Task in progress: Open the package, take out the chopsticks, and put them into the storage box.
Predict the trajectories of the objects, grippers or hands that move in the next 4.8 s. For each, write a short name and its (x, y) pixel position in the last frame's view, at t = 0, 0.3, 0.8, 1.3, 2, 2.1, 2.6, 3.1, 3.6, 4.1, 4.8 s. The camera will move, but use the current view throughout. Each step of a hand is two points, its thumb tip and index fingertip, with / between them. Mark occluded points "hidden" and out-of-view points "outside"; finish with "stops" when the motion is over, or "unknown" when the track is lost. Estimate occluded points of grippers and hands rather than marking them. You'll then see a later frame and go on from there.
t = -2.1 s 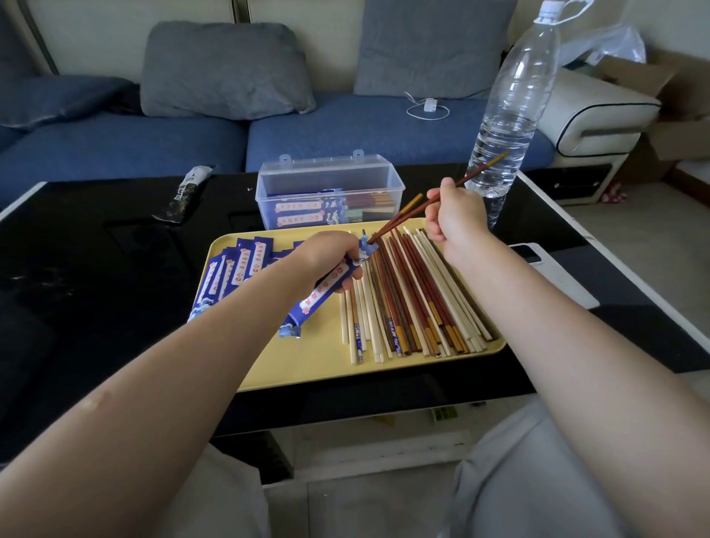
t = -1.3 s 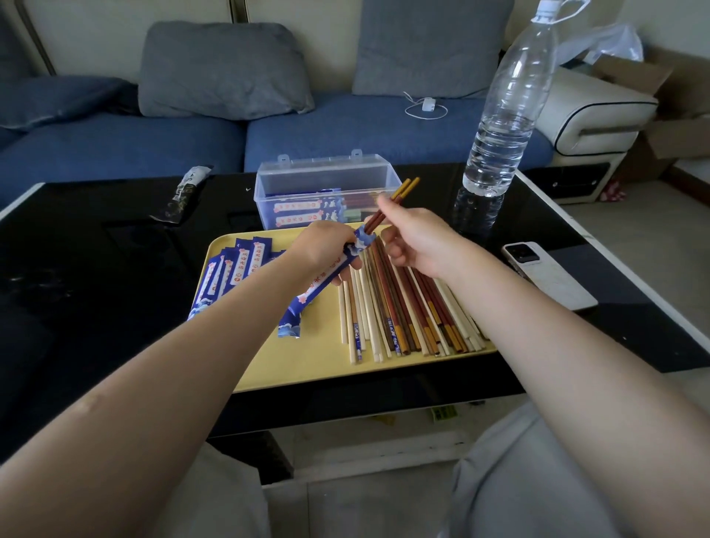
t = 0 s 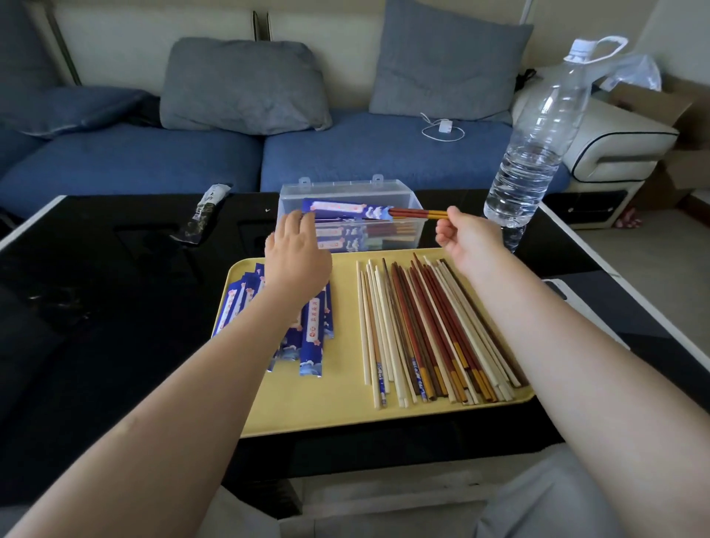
blue paper chopstick sleeve: (346, 210) (338, 215) (329, 220) (326, 230) (326, 230) (326, 230) hidden hidden hidden hidden hidden
blue paper chopstick sleeve: (314, 327) (314, 327) (314, 327) (314, 327) (310, 349) (310, 345) (356, 263) (377, 276) (382, 281) (364, 287) (365, 285)
red-brown chopstick with yellow end: (408, 211) (391, 205) (381, 206) (383, 224) (383, 224) (383, 224) hidden hidden hidden hidden hidden
red-brown chopstick with yellow end: (408, 215) (391, 208) (381, 210) (383, 227) (383, 227) (383, 227) hidden hidden hidden hidden hidden
left hand: (318, 244)/(308, 208) (322, 264)/(313, 228) (324, 266)/(316, 233) (319, 265)/(314, 241) (323, 314)/(319, 281) (320, 311)/(321, 276) (336, 244)/(348, 237) (393, 277)/(390, 251) (386, 287)/(374, 272) (365, 288)/(351, 284) (366, 293)/(354, 285)
right hand: (448, 211)/(445, 218) (423, 197)/(423, 204) (412, 192)/(417, 199) (417, 211)/(415, 215) (389, 280)/(385, 290) (390, 276)/(385, 286) (384, 274)/(380, 284) (406, 271)/(405, 258) (403, 270)/(399, 269) (397, 308)/(389, 282) (444, 226)/(430, 237)

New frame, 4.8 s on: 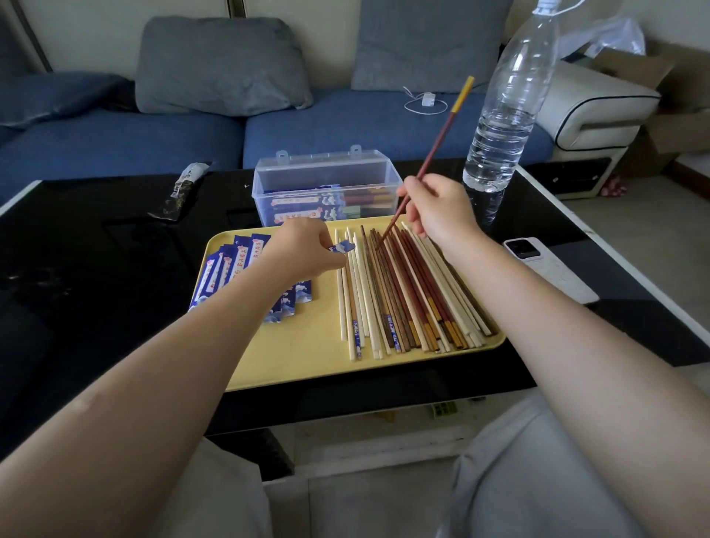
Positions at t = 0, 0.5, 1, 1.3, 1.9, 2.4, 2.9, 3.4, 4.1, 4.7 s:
blue paper chopstick sleeve: (339, 247) (322, 262) (344, 248) (332, 262) (337, 278) (330, 285) (344, 291) (354, 295) (313, 282) (325, 177)
red-brown chopstick with yellow end: (426, 163) (406, 194) (348, 185) (346, 193) (366, 205) (377, 214) (387, 212) (384, 216) (381, 228) (384, 180)
red-brown chopstick with yellow end: hidden hidden hidden (413, 285) (410, 273) (436, 183) (422, 186) (390, 207) (383, 230) (384, 184)
left hand: (341, 255)/(329, 248) (362, 234)/(351, 231) (351, 214)/(353, 225) (358, 228)/(355, 236) (360, 242)/(350, 246) (357, 252)/(353, 258) (370, 254)/(362, 258) (370, 245)/(363, 255) (353, 246)/(349, 255) (304, 192)/(300, 163)
right hand: (412, 182)/(401, 196) (380, 205)/(372, 222) (399, 260)/(415, 264) (396, 267)/(410, 265) (400, 221)/(386, 218) (425, 185)/(410, 198) (407, 195)/(397, 208) (387, 200)/(379, 216) (409, 199)/(399, 208) (422, 183)/(419, 188)

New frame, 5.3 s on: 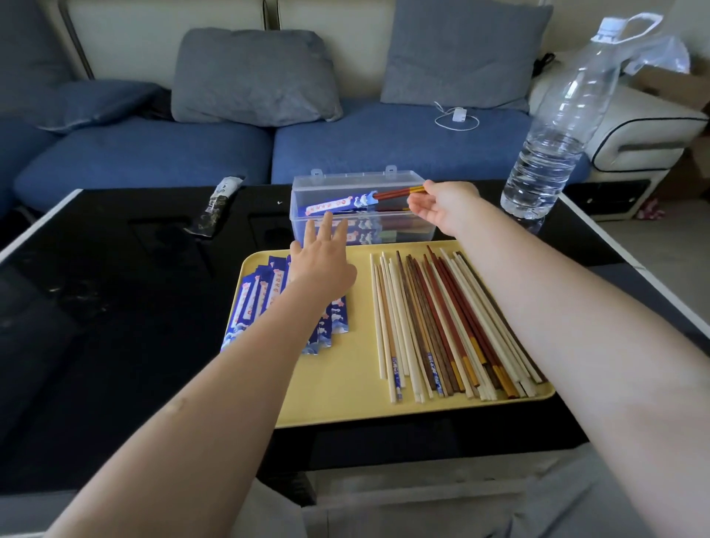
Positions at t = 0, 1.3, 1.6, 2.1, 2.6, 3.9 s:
blue paper chopstick sleeve: (338, 204) (347, 227) (347, 227) hidden hidden hidden
blue paper chopstick sleeve: (339, 311) (342, 296) (363, 288) (406, 273) (377, 309) (371, 316)
red-brown chopstick with yellow end: (393, 192) (409, 225) hidden hidden hidden hidden
red-brown chopstick with yellow end: (393, 195) (409, 228) hidden hidden hidden hidden
left hand: (346, 262)/(343, 216) (345, 314)/(343, 285) (374, 272)/(375, 285) (422, 270)/(407, 245) (405, 285)/(382, 292) (396, 290)/(377, 297)
right hand: (420, 188)/(420, 191) (430, 267)/(417, 274) (405, 297)/(397, 273) (423, 257)/(416, 266) (455, 270)/(459, 288) (467, 226)/(451, 241)

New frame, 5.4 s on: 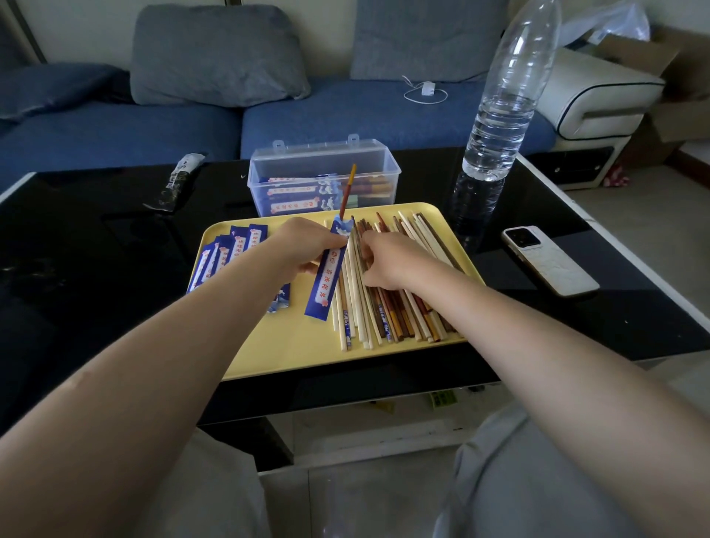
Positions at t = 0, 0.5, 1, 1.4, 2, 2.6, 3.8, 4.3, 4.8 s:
blue paper chopstick sleeve: (328, 272) (316, 269) (322, 270) (330, 267) (334, 272) (353, 221) (303, 182) stops
red-brown chopstick with yellow end: (346, 195) (349, 199) (382, 206) (390, 203) (384, 201) (384, 204) (357, 175) (357, 175) hidden
red-brown chopstick with yellow end: (379, 291) (384, 209) (435, 186) (407, 190) (390, 201) (386, 208) (357, 177) (357, 177) hidden
left hand: (348, 235)/(335, 242) (340, 231)/(321, 241) (355, 241)/(348, 252) (363, 234)/(362, 244) (363, 234)/(362, 241) (342, 211)/(342, 208) (299, 233)/(291, 213) (287, 266)/(279, 245) (303, 264)/(301, 243)
right hand: (364, 271)/(361, 249) (385, 210)/(378, 207) (445, 173)/(429, 184) (386, 206)/(379, 216) (379, 209)/(375, 220) (413, 189)/(405, 196) (396, 154)/(390, 158) (369, 226)/(362, 231) (380, 226)/(370, 232)

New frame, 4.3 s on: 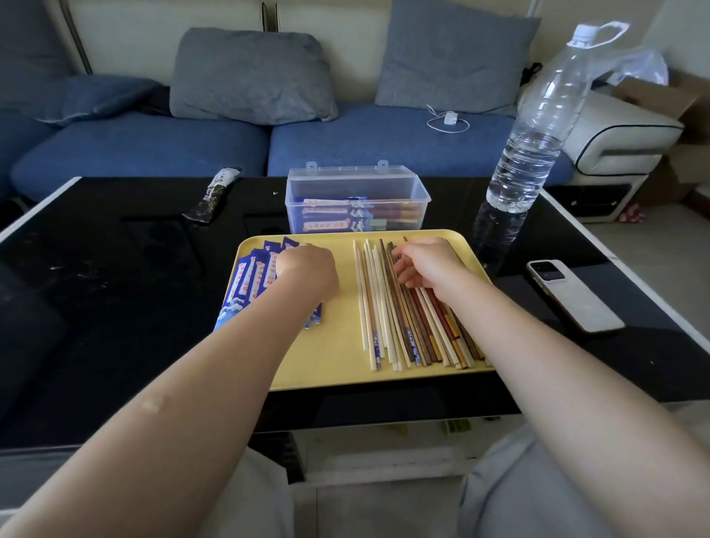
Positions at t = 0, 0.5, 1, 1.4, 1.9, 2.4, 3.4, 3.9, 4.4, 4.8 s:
blue paper chopstick sleeve: hidden hidden (331, 287) (337, 286) (341, 285) (344, 280) (393, 241) (385, 251) (378, 252) (357, 293)
red-brown chopstick with yellow end: hidden hidden hidden hidden hidden hidden hidden (431, 299) (431, 299) (427, 280)
pile of blue paper sleeves: (253, 277) (253, 277) (272, 284) (281, 282) (281, 284) (282, 284) (292, 279) stops
left hand: (318, 284)/(312, 262) (334, 282)/(332, 262) (322, 259)/(274, 236) (322, 269)/(292, 245) (325, 269)/(301, 253) (327, 273)/(302, 255) (400, 241)/(380, 238) (391, 252)/(377, 243) (393, 254)/(383, 258) (382, 253)/(387, 262)
right hand: (400, 250)/(393, 255) (410, 251)/(401, 256) (394, 253)/(384, 260) (310, 325)/(326, 278) (332, 311)/(333, 284) (336, 293)/(349, 298) (400, 239)/(393, 242) (419, 242)/(424, 258) (419, 277)/(429, 275) (423, 244)/(417, 242)

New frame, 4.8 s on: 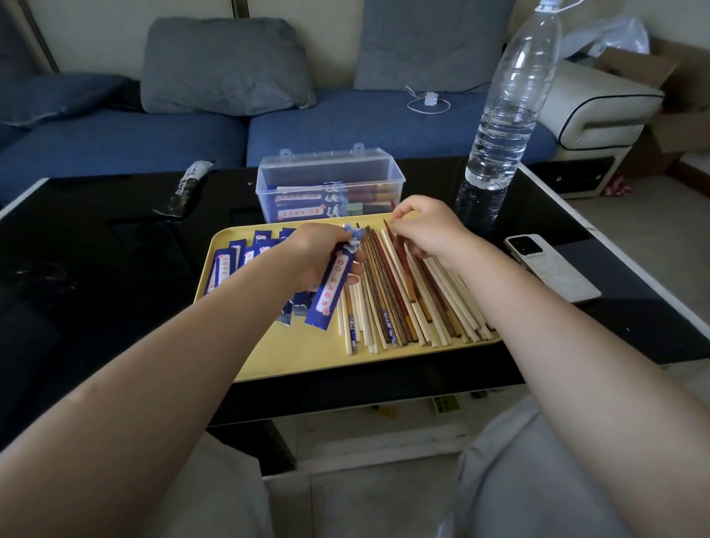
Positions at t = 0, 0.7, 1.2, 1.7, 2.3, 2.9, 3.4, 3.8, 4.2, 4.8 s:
blue paper chopstick sleeve: (334, 280) (320, 293) (328, 292) (332, 301) (329, 304) (329, 303) (327, 293) (327, 297) (331, 292) (333, 293)
red-brown chopstick with yellow end: (401, 261) (431, 183) (373, 206) (353, 229) (359, 225) (359, 225) (359, 226) (385, 233) (389, 230) (382, 225)
red-brown chopstick with yellow end: hidden hidden hidden (397, 296) (397, 296) (394, 289) (396, 181) (424, 190) (414, 194) (390, 214)
left hand: (354, 236)/(360, 245) (371, 270)/(368, 267) (368, 245)/(362, 251) (352, 249)/(342, 256) (356, 249)/(347, 255) (354, 250)/(346, 256) (353, 250)/(353, 258) (358, 247)/(366, 268) (362, 242)/(372, 262) (361, 239)/(372, 257)
right hand: (396, 225)/(390, 223) (416, 183)/(402, 200) (390, 222)/(383, 238) (393, 266)/(396, 266) (387, 270)/(392, 268) (375, 250)/(383, 260) (388, 196)/(382, 197) (422, 185)/(407, 198) (398, 196)/(394, 202) (376, 213)/(412, 184)

